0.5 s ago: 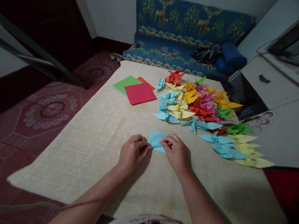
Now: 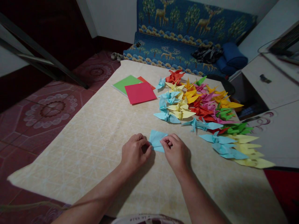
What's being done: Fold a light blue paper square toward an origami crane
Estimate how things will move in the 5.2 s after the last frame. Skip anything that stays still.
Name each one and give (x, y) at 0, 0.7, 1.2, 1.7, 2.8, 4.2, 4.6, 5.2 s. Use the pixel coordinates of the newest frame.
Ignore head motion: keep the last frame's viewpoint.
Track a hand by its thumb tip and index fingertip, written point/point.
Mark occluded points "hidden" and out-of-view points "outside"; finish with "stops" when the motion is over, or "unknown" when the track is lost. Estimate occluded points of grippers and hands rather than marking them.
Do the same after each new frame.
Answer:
light blue folded paper square: (157, 140) (157, 140) (157, 140) (157, 140) (158, 140) (150, 153) (147, 157) (147, 155)
left hand: (151, 146)/(150, 148) (153, 144)/(149, 148) (153, 145)/(149, 148) (150, 145)/(155, 144) (149, 147)/(148, 145) (151, 139)/(150, 143) (156, 145)/(154, 146) (147, 171)/(149, 163)
right hand: (162, 141)/(163, 143) (162, 140)/(163, 142) (162, 140)/(163, 142) (167, 139)/(166, 139) (158, 140)/(158, 125) (154, 155)/(157, 163) unknown

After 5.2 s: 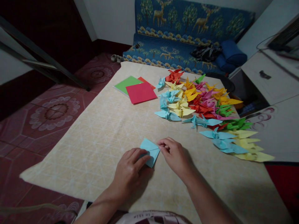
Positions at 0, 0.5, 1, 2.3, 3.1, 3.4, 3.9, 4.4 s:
left hand: (150, 167)/(151, 158) (148, 165)/(151, 163) (147, 159)/(150, 158) (145, 154)/(145, 156) (144, 154)/(144, 157) (141, 153)/(142, 151) (141, 153)/(142, 149) (142, 153)/(142, 145)
right hand: (161, 146)/(157, 145) (163, 155)/(159, 152) (161, 155)/(158, 152) (159, 152)/(159, 154) (159, 151)/(159, 153) (161, 151)/(160, 150) (161, 151)/(159, 153) (159, 160)/(159, 162)

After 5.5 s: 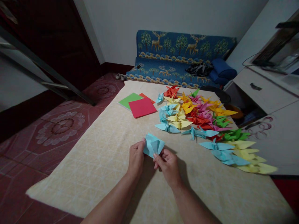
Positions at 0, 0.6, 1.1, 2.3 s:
light blue folded paper square: (153, 146) (158, 148) (161, 150) (160, 150)
left hand: (145, 139)/(145, 153) (161, 151)/(157, 157) (163, 157)/(161, 161) (151, 142)/(148, 153)
right hand: (154, 153)/(156, 158) (158, 151)/(161, 152) (164, 148)/(166, 158) (165, 148)/(164, 156)

